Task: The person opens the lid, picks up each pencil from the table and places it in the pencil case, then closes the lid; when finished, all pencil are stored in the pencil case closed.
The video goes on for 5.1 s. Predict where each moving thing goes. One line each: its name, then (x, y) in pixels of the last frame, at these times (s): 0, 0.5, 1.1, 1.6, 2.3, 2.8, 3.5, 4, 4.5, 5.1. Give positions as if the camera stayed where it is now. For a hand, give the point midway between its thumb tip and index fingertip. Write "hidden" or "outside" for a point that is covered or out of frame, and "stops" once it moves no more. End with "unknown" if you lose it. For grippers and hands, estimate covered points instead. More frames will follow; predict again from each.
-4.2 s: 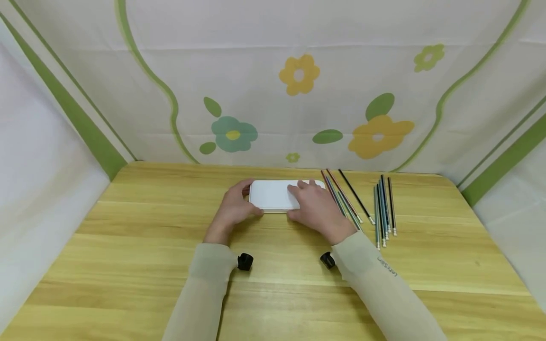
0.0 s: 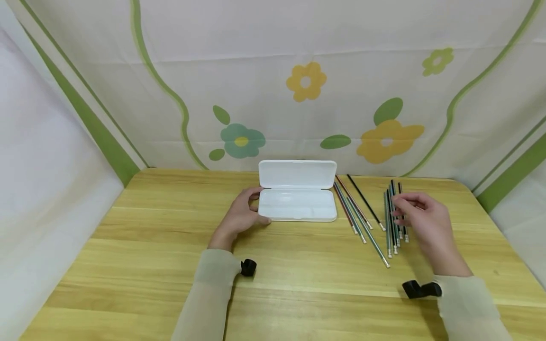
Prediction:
black pencil with white eraser: (403, 210) (403, 210) (403, 210) (402, 211) (400, 212) (400, 213) (404, 211) (401, 192) (392, 187) (365, 193)
right hand: (396, 199) (416, 220) (411, 228) (406, 229) (403, 231) (403, 235) (409, 230) (419, 217) (412, 214) (393, 210)

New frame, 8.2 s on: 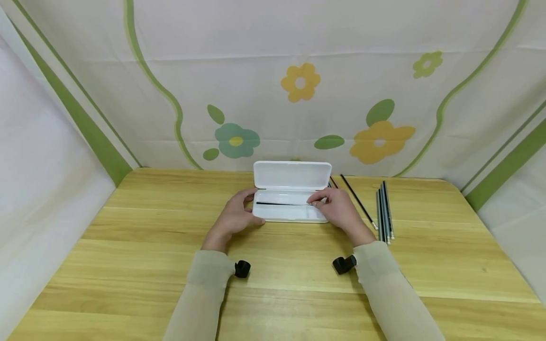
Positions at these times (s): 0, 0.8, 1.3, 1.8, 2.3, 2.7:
right hand: (313, 204) (313, 204) (311, 203) (312, 201) (317, 195) (344, 174)

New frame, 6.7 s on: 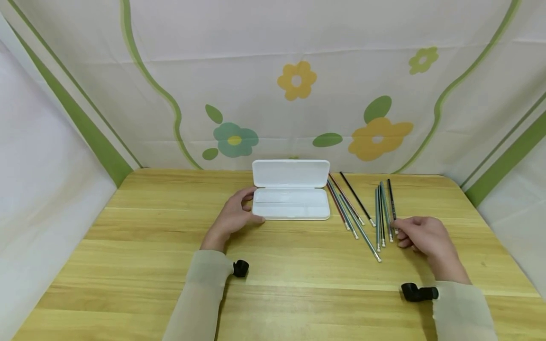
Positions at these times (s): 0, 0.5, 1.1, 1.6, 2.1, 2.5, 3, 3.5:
dark blue pencil with white eraser: (392, 207) (393, 203) (396, 197) (401, 183) (391, 171) (363, 162) (332, 170) (309, 186)
right hand: (396, 226) (401, 224) (403, 221) (406, 214) (401, 204) (381, 192) (355, 194) (338, 204)

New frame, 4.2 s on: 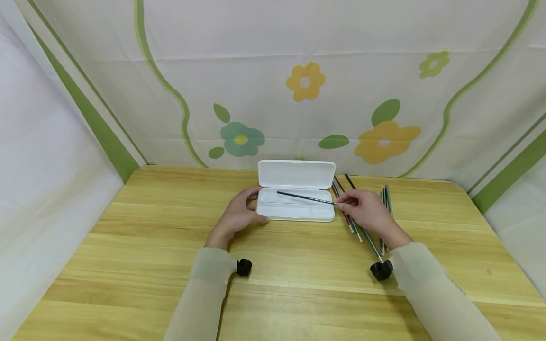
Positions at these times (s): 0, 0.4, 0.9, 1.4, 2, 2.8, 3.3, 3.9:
dark blue pencil with white eraser: (310, 199) (307, 198) (302, 197) (291, 198) (291, 200) stops
right hand: (340, 205) (336, 202) (331, 199) (321, 197) (319, 201) (321, 200) (327, 197) (345, 188)

